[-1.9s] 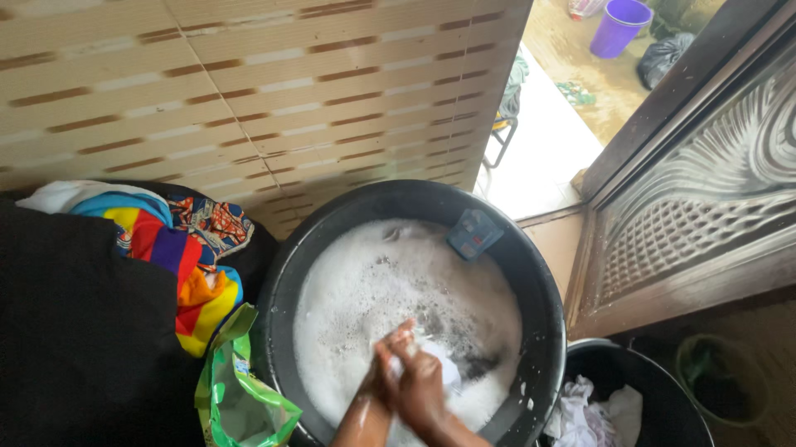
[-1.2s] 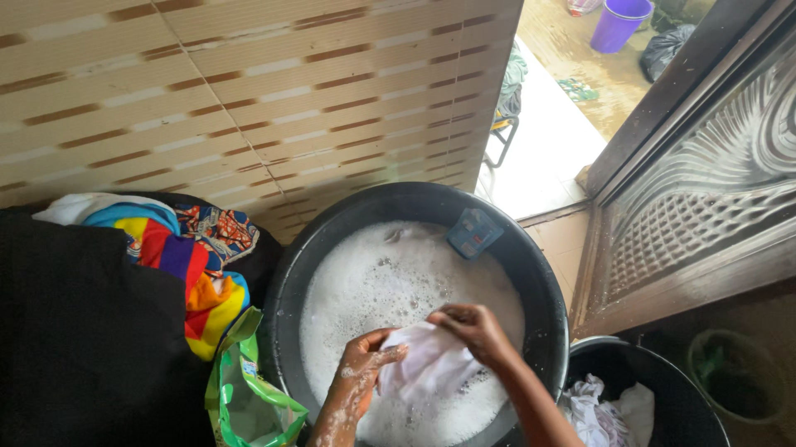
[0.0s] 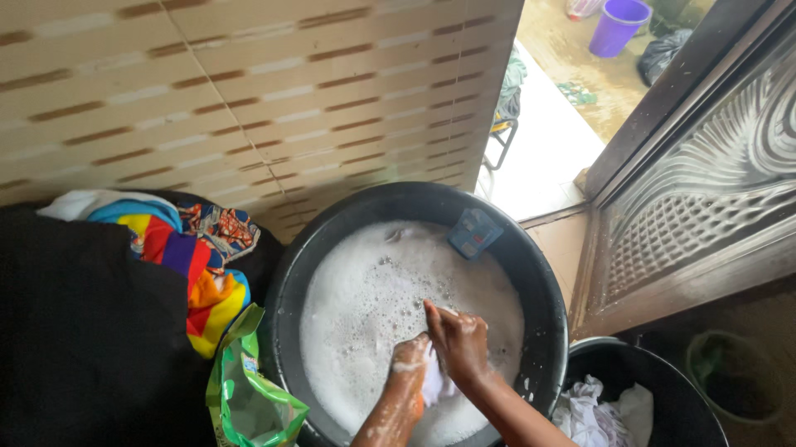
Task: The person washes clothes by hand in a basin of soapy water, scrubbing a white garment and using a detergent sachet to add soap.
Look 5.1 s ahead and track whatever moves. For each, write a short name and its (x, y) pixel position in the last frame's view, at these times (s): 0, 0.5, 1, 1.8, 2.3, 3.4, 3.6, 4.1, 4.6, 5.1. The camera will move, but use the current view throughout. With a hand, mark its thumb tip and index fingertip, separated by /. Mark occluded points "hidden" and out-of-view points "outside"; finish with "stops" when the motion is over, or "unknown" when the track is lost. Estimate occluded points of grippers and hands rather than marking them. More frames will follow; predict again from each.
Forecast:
white garment: (434, 375) (413, 368) (451, 331) (424, 380) (420, 352) (436, 332) (458, 355) (456, 359) (431, 353) (443, 341)
left hand: (434, 340)/(441, 336) (391, 333)/(400, 328) (404, 355)/(405, 355) (397, 343)/(413, 350) (404, 311)/(404, 315) (393, 339)/(381, 330) (424, 322)/(424, 315) (414, 328)/(422, 329) (387, 321)/(402, 325) (422, 351)/(426, 349)
right hand: (417, 323)/(417, 328) (399, 332)/(409, 335) (489, 281)/(477, 271) (409, 305)/(415, 326) (418, 297)/(431, 291) (479, 281)/(470, 278) (379, 355)/(391, 344) (379, 352)/(394, 359) (451, 302)/(449, 318) (466, 306)/(458, 304)

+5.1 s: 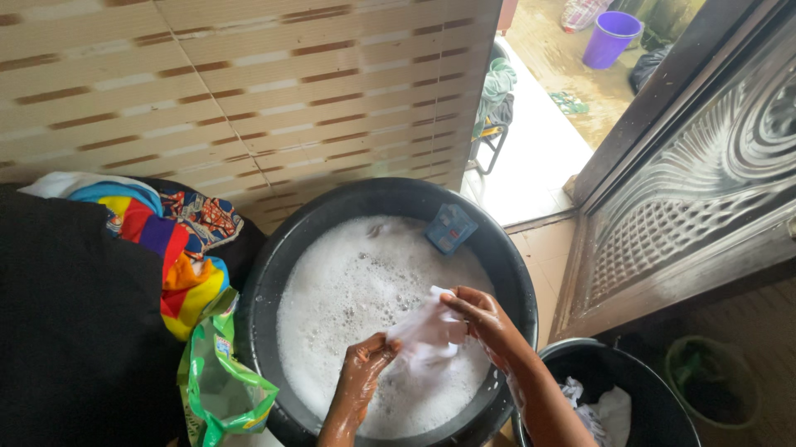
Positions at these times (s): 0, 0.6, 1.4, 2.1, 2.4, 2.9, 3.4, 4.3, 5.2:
white garment: (425, 335) (411, 373) (422, 339) (424, 359) (407, 351) (395, 334) (392, 351) (403, 344) (397, 327)
left hand: (404, 344)/(409, 342) (405, 339)/(415, 342) (402, 357)/(394, 358) (409, 325)/(420, 327) (397, 323)/(409, 326) (378, 343)/(393, 347) (381, 333)/(399, 334) (393, 331)/(416, 332) (387, 324)/(407, 326)
right hand: (449, 300)/(442, 300) (392, 331)/(399, 341) (413, 308)/(413, 300) (364, 378)/(371, 361) (374, 340)/(380, 360) (362, 257)/(379, 267) (448, 292)/(422, 329) (445, 304)/(421, 321) (372, 340)/(383, 352)

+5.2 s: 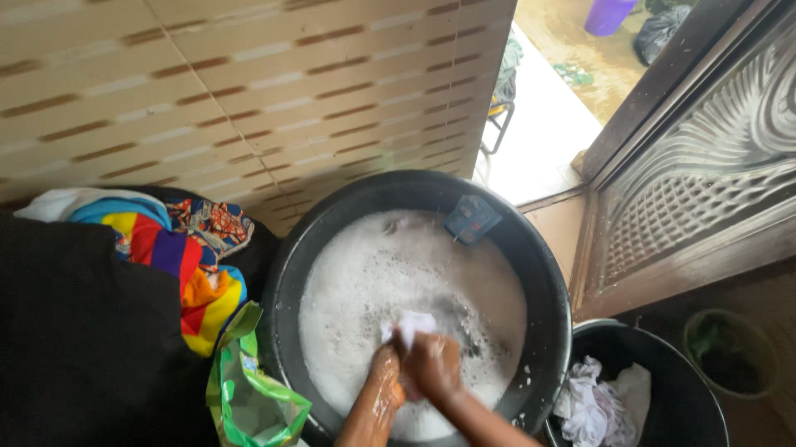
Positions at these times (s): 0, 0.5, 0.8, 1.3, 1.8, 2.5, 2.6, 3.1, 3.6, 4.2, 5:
white garment: (412, 332) (427, 336) (412, 339) (403, 350) (399, 351) (413, 341) (401, 349) (423, 351) (410, 349) (411, 340) (428, 339)
left hand: (401, 329)/(421, 329) (379, 334)/(397, 324) (407, 312)/(425, 308) (392, 324)/(411, 328) (376, 329)/(400, 327) (383, 350)/(409, 358) (387, 337)/(414, 346) (403, 335)/(429, 343) (365, 322)/(397, 333) (398, 331)/(403, 346) (382, 332)/(395, 332)
right hand: (387, 348)/(399, 359) (476, 291)/(455, 314) (396, 341)/(401, 341) (382, 323)/(407, 321) (445, 316)/(415, 343) (452, 287)/(445, 275) (400, 325)/(397, 321) (417, 314)/(411, 338) (426, 341)/(415, 322) (425, 318)/(447, 317) (454, 311)/(460, 319)

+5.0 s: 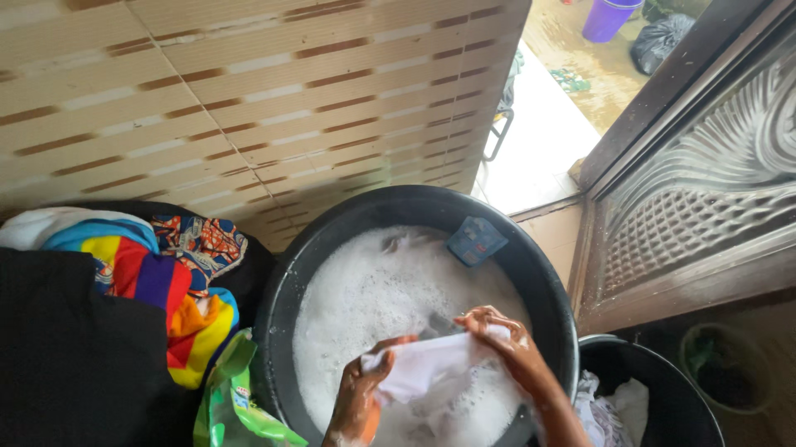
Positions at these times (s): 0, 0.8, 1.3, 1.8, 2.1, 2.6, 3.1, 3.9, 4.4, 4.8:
white garment: (432, 365) (436, 396) (435, 371) (424, 289) (422, 370) (424, 375) (423, 373) (410, 377) (441, 383) (415, 395)
left hand: (383, 354)/(395, 353) (421, 348)/(437, 348) (391, 332)/(390, 357) (341, 241)/(318, 242) (402, 402)/(382, 385) (396, 357)/(382, 371) (410, 360)/(426, 367) (385, 356)/(397, 357) (432, 374)/(433, 358) (384, 369)/(356, 352)
right hand: (462, 338)/(467, 346) (410, 340)/(418, 341) (463, 296)/(478, 303) (522, 208)/(519, 217) (463, 388)/(471, 377) (450, 336)/(474, 346) (444, 338)/(438, 357) (430, 398)/(448, 404) (469, 318)/(434, 335) (448, 343)/(441, 356)

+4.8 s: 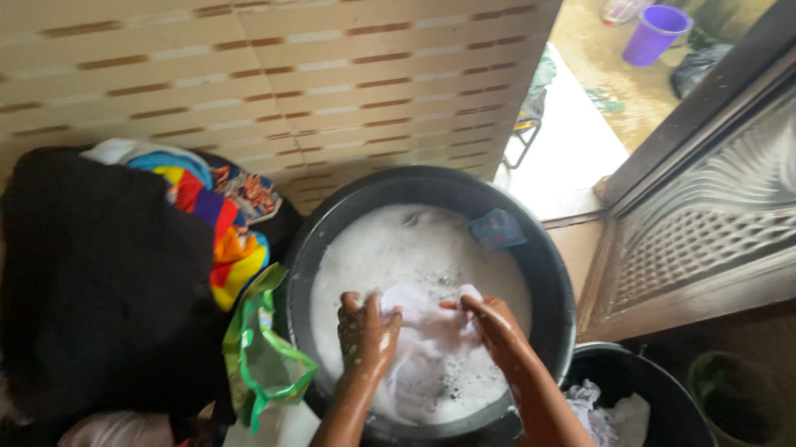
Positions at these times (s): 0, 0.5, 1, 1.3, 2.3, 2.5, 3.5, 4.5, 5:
white garment: (423, 341) (421, 337) (415, 334) (421, 318) (440, 328) (448, 344) (443, 387) (436, 317) (429, 321)
left hand: (399, 312)/(377, 294) (418, 299)/(437, 312) (423, 311)/(438, 326) (390, 319)/(398, 332) (447, 326)/(446, 335) (431, 318)/(434, 336) (418, 336)/(424, 347) (430, 318)/(444, 297) (443, 329)/(455, 328)
right hand: (458, 302)/(450, 316) (374, 365)/(378, 356) (413, 307)/(412, 323) (444, 283)/(453, 289) (448, 309)/(451, 316) (449, 300)/(438, 308) (440, 325)/(447, 301) (439, 300)/(441, 284) (397, 284)/(387, 258)

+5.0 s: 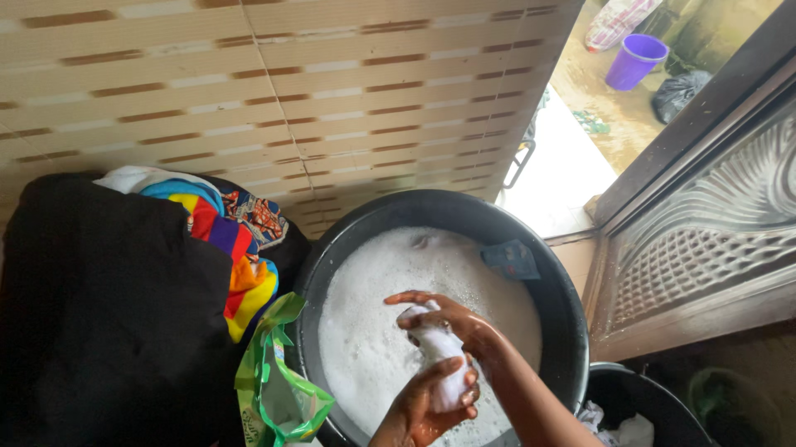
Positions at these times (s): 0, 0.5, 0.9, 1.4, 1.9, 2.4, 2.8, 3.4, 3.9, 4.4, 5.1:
white garment: (438, 356) (443, 382) (427, 337) (422, 340) (419, 353) (431, 348) (424, 340) (470, 345) (603, 437) outside outside
left hand: (454, 364)/(463, 362) (443, 359)/(448, 376) (412, 323)/(442, 340) (438, 369)/(454, 363) (454, 363)/(454, 364) (459, 343)/(449, 346) (446, 350)/(434, 351) (473, 389)/(441, 353) (584, 436)/(583, 422) outside/(664, 430) outside
right hand: (404, 319)/(391, 291) (413, 334)/(409, 321) (448, 302)/(397, 295) (404, 287)/(383, 290) (368, 322)/(381, 331) (396, 293)/(420, 331) (416, 288)/(418, 317) (460, 359)/(475, 347) outside/(641, 430) outside outside

